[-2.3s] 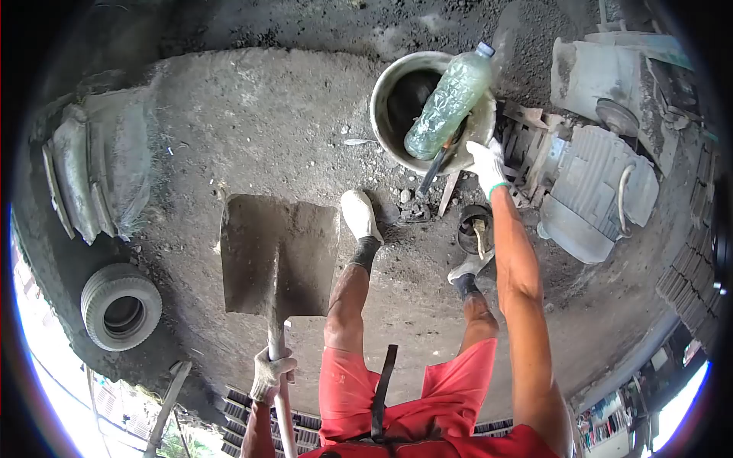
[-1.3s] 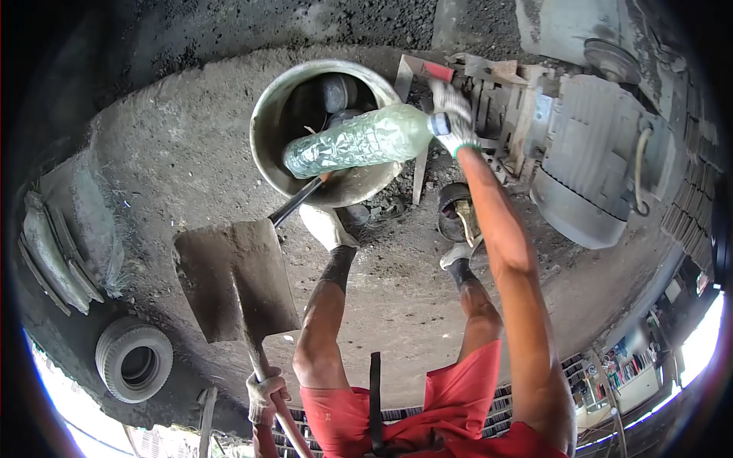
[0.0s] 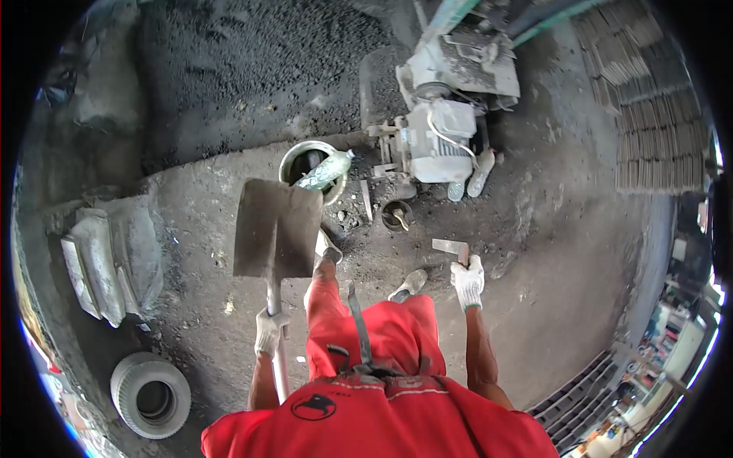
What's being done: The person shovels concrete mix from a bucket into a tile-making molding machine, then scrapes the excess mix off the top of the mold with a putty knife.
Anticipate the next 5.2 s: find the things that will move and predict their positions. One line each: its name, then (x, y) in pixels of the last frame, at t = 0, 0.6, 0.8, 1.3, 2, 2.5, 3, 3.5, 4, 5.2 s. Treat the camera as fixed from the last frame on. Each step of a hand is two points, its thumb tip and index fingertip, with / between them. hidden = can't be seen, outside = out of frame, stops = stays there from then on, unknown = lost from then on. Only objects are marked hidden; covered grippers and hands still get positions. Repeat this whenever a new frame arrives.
square metal shovel: (274, 273) (462, 261) (505, 257) (567, 274) (618, 246) (636, 243) (649, 235) (655, 234) (661, 234) (669, 226)
L-shaped metal blade with red handle: (456, 248) (490, 364) (486, 373) (512, 368) (586, 335) (611, 312) (630, 293) (653, 284) (668, 276) (681, 250)
left hand: (287, 316)/(285, 320) (438, 299)/(435, 301) (478, 291)/(476, 292) (553, 288)/(552, 285) (612, 256)/(611, 253) (633, 252)/(633, 250) (646, 243)/(646, 241) (653, 241)/(653, 239) (659, 241)/(658, 240) (668, 233)/(667, 232)
right hand: (454, 265)/(463, 266) (487, 366)/(484, 366) (482, 375)/(479, 375) (511, 373)/(510, 369) (585, 333)/(584, 333) (610, 311)/(609, 312) (630, 296)/(630, 297) (629, 291)/(629, 291) (667, 279)/(667, 279) (682, 251)/(681, 249)

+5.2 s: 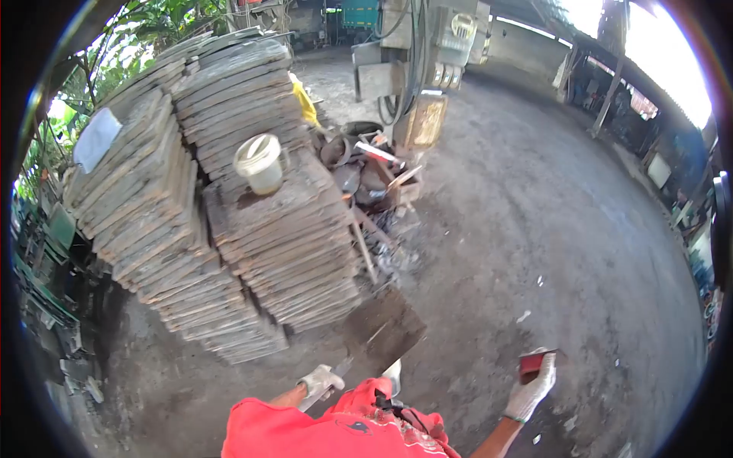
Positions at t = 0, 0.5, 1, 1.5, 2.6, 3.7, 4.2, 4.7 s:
square metal shovel: (361, 349) (406, 294) (423, 257) (410, 235) (413, 229) (415, 232) (413, 240) (408, 244)
L-shaped metal blade with red handle: (543, 355) (537, 227) (538, 132) (501, 75) (428, 22) (423, 32) (432, 28) (436, 27)
left hand: (343, 385)/(339, 384) (392, 331)/(388, 332) (426, 292)/(421, 296) (417, 265)/(415, 270) (422, 237)/(420, 242) (423, 244)/(422, 248) (430, 259)/(429, 264) (431, 264)/(430, 268)
right hand: (551, 355)/(544, 353) (540, 244)/(536, 245) (535, 139)/(535, 136) (493, 80)/(494, 79) (436, 30)/(435, 31) (427, 42)/(424, 46) (437, 36)/(438, 39) (440, 38)/(440, 41)

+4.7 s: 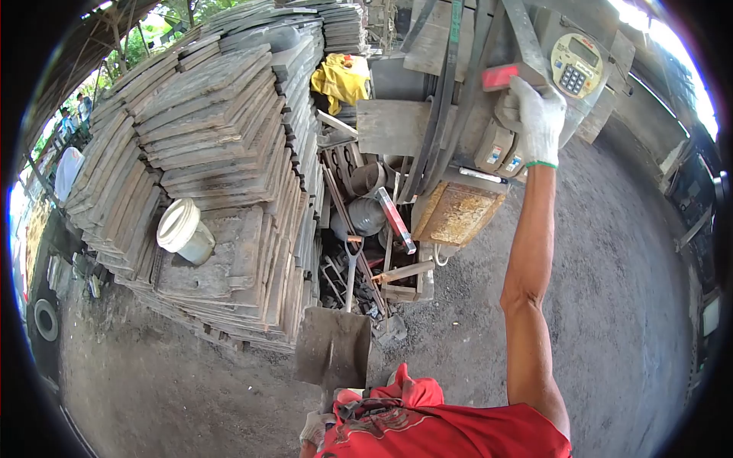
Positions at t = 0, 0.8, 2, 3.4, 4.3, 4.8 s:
square metal shovel: (330, 376) (329, 380) (226, 433) (128, 403) (87, 326) (88, 288)
L-shaped metal blade with red handle: (528, 52) (460, 58) (460, 58) hidden hidden hidden
left hand: (332, 413)/(332, 414) (337, 420)/(337, 419) outside (139, 420)/(140, 421) (89, 341)/(90, 343) (86, 300)/(87, 303)
right hand: (516, 81)/(516, 87) (438, 279)/(438, 291) (294, 377)/(297, 374) (178, 365)/(184, 363) (124, 309)/(128, 309) (121, 282)/(125, 284)

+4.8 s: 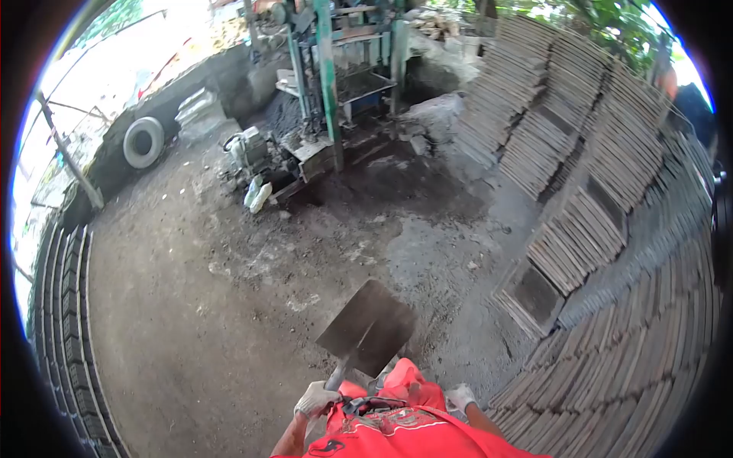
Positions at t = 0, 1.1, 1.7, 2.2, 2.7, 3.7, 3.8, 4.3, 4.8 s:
square metal shovel: (347, 360) (332, 179) (317, 152) (311, 142) (325, 132) (305, 146) (297, 146) (271, 151) (251, 162)
flat metal putty knife: hidden hidden hidden (359, 40) (359, 40) (299, 88) (284, 105) (256, 131) (230, 142)
left hand: (340, 397)/(335, 398) (330, 198)/(328, 202) (322, 163)/(322, 167) (321, 151)/(320, 155) (338, 137)/(338, 142) (324, 150)/(323, 152) (318, 152)/(317, 154) (295, 148)/(296, 152) (277, 153)/(280, 157)
right hand: (447, 393)/(449, 395) (418, 214)/(417, 217) (389, 125)/(390, 126) (367, 69)/(372, 67) (355, 44)/(356, 37) (299, 65)/(297, 68) (282, 83)/(281, 87) (252, 124)/(251, 128) (236, 136)/(235, 137)

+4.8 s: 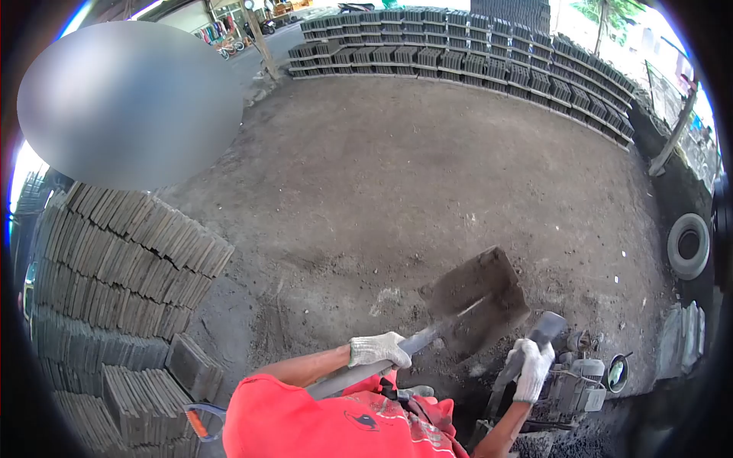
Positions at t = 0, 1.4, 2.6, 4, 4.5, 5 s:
square metal shovel: (441, 326) (456, 316) (465, 319) (470, 332) (477, 325) (472, 326)
flat metal putty knife: (543, 334) (487, 311) (506, 285) (511, 332) (489, 321) (476, 324)
left hand: (408, 367)/(401, 365) (430, 353)/(420, 341) (438, 359)/(433, 351) (441, 366)/(439, 356) (447, 362)/(443, 352) (440, 367)/(434, 352)
right hand: (528, 345)/(530, 342) (482, 311)/(500, 308) (499, 290)/(512, 288) (507, 332)/(514, 333) (488, 329)/(490, 331) (478, 333)/(486, 322)

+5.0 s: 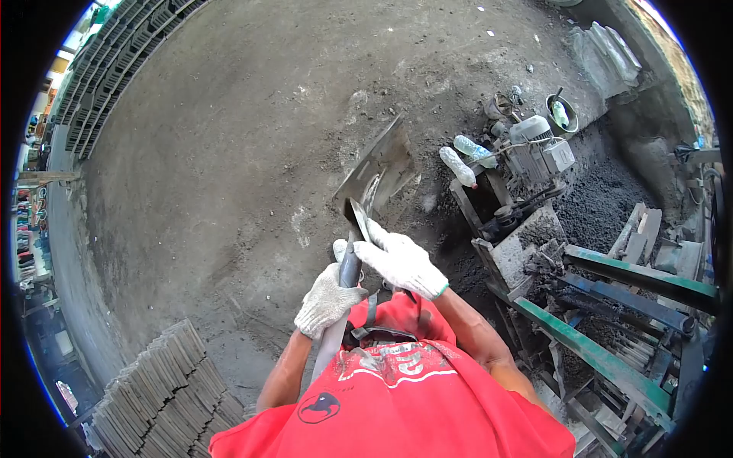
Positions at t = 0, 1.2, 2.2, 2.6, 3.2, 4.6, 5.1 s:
square metal shovel: (357, 223) (378, 229) (381, 226) (378, 223) (391, 230) (372, 194) (372, 193)
flat metal putty knife: (359, 220) (412, 143) (402, 230) (403, 224) (480, 183) (439, 211) (473, 202)
left hand: (365, 294)/(348, 281) (375, 300)/(364, 284) (379, 296)/(369, 281) (377, 292)/(370, 280) (379, 299)/(370, 281) (336, 239)/(333, 215) (339, 249)/(331, 234)
right hand: (360, 243)/(365, 211) (400, 158)/(411, 150) (398, 247)/(413, 224) (401, 241)/(412, 223) (472, 199)/(467, 197) (435, 242)/(444, 233) (468, 224)/(473, 228)

